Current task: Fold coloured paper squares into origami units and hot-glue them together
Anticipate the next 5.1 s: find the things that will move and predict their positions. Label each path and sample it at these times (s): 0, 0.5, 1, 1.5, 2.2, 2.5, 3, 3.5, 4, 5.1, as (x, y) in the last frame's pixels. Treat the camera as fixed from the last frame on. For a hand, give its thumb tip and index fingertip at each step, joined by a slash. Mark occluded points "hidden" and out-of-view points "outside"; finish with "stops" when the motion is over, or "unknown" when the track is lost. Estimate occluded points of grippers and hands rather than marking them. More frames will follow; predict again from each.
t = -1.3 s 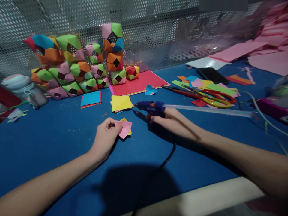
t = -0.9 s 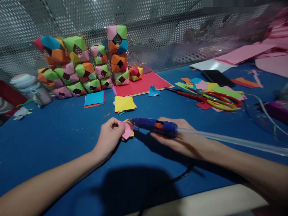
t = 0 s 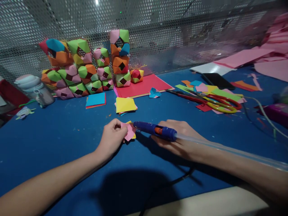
pink and yellow origami unit: (130, 131) (129, 130) (128, 129) (131, 133) (142, 143) (143, 143) (143, 143) (145, 148) (145, 147) (145, 141)
blue hot glue gun: (158, 130) (159, 128) (162, 123) (158, 112) stops
left hand: (128, 129)/(125, 131) (127, 128)/(124, 129) (125, 127)/(123, 129) (129, 129)/(127, 130) (141, 137)/(137, 139) (138, 135)/(137, 139) (138, 136)/(138, 139) (139, 139)/(139, 143) (140, 139)/(139, 142) (145, 138)/(148, 136)
right hand: (153, 137)/(159, 139) (152, 135)/(160, 137) (154, 129)/(159, 132) (155, 120)/(172, 129) (145, 136)/(147, 138) (147, 137)/(144, 137) (148, 138)/(144, 142) (143, 137)/(144, 139) (145, 137)/(145, 142) (147, 134)/(151, 142)

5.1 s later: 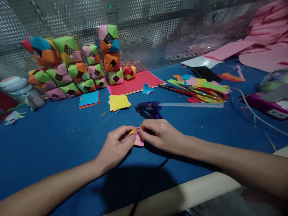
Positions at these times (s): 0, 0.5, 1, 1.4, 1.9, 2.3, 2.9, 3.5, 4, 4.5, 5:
pink and yellow origami unit: (138, 137) (137, 138) (135, 136) (135, 137) (133, 138) (129, 131) (123, 126) (119, 126) stops
blue hot glue gun: (149, 108) (149, 108) (149, 108) (149, 108) (149, 108) (149, 108) (151, 108) (149, 119) (147, 125) (145, 127) (150, 121)
left hand: (137, 134)/(141, 132) (135, 134)/(141, 138) (134, 132)/(133, 133) (134, 133)/(130, 135) (135, 131)/(135, 132) (130, 126)/(130, 126) (124, 121)/(125, 120) (121, 123)/(121, 123) (122, 124)/(123, 127) (121, 125)/(123, 126) (120, 124)/(122, 124)
right hand: (139, 130)/(143, 137) (139, 132)/(139, 136) (137, 133)/(138, 135) (135, 136)/(137, 136) (138, 131)/(136, 132) (143, 130)/(141, 131) (151, 119)/(163, 121) (144, 128)/(148, 130) (145, 132)/(150, 134) (145, 133)/(152, 135) (146, 128)/(150, 130)

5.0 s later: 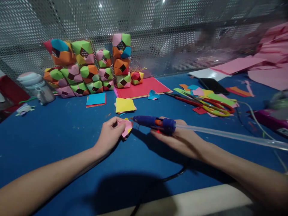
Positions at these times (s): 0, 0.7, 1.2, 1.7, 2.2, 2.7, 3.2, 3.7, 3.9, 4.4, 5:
pink and yellow origami unit: (126, 127) (126, 127) (129, 130) (128, 129) (130, 132) (131, 135) (132, 137) (133, 139) (132, 138) (135, 146) (130, 135)
blue hot glue gun: (158, 124) (160, 109) (162, 111) stops
left hand: (126, 125)/(128, 125) (126, 123)/(128, 124) (128, 125)/(130, 126) (131, 124)/(129, 125) (129, 125)/(129, 127) (130, 128)/(130, 130) (133, 129)/(133, 132) (132, 131)/(132, 132) (132, 130)/(131, 133) (131, 137)/(131, 139) (130, 128)/(129, 129)
right hand: (152, 131)/(156, 133) (156, 116)/(167, 124) (155, 135)/(163, 140) (131, 125)/(132, 127) (133, 126)/(133, 127) (136, 129)/(133, 131) (137, 129)/(136, 134) (137, 132)/(136, 133) (137, 131)/(135, 130) (137, 136)/(139, 141) (137, 130)/(135, 132)

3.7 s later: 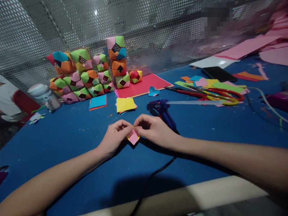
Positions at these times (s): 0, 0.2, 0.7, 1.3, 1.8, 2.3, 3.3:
pink and yellow origami unit: (133, 136) (133, 135) (135, 142) (130, 132) (131, 131) (135, 137) (149, 84)
left hand: (132, 128)/(132, 129) (132, 128)/(132, 130) (132, 135)/(132, 137) (130, 126)/(129, 127) (132, 124)/(129, 126) (127, 128)/(131, 124) (131, 135)/(133, 142)
right hand: (137, 129)/(136, 130) (136, 128)/(134, 128) (136, 133)/(139, 137) (136, 127)/(135, 129) (135, 126)/(135, 126) (145, 129)/(143, 133) (173, 109)/(171, 111)

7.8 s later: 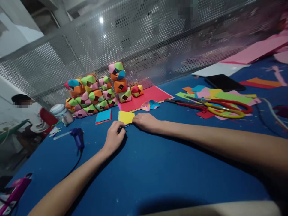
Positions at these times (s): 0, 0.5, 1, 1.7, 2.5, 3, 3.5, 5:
yellow paper square: (126, 117) (127, 116) (138, 134) (145, 133) (147, 137) stops
left hand: (123, 128)/(126, 128) (116, 121)/(118, 122) (133, 131)/(131, 130) (129, 129)/(130, 128) (128, 128)/(130, 128) (132, 132)/(130, 142) (134, 134)/(134, 135) (133, 133)/(135, 141)
right hand: (136, 122)/(135, 123) (134, 121)/(135, 122) (149, 140)/(144, 136) (149, 129)/(147, 131) (153, 121)/(151, 121) (151, 127)/(159, 137) (149, 126)/(150, 124) (168, 92)/(177, 103)

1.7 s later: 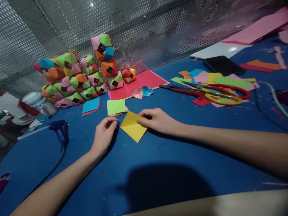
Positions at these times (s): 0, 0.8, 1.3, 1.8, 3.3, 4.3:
yellow paper square: (135, 126) (136, 131) (136, 131) (136, 131) (136, 131) (138, 134)
left hand: (117, 121)/(118, 121) (115, 121)/(117, 120) (119, 126)/(117, 138) (122, 128)/(121, 129) (120, 128)/(122, 137) (128, 134)/(129, 127)
right hand: (139, 121)/(137, 123) (143, 112)/(141, 112) (141, 120)/(149, 131) (138, 118)/(140, 116) (163, 76)/(172, 90) (140, 127)/(134, 116)

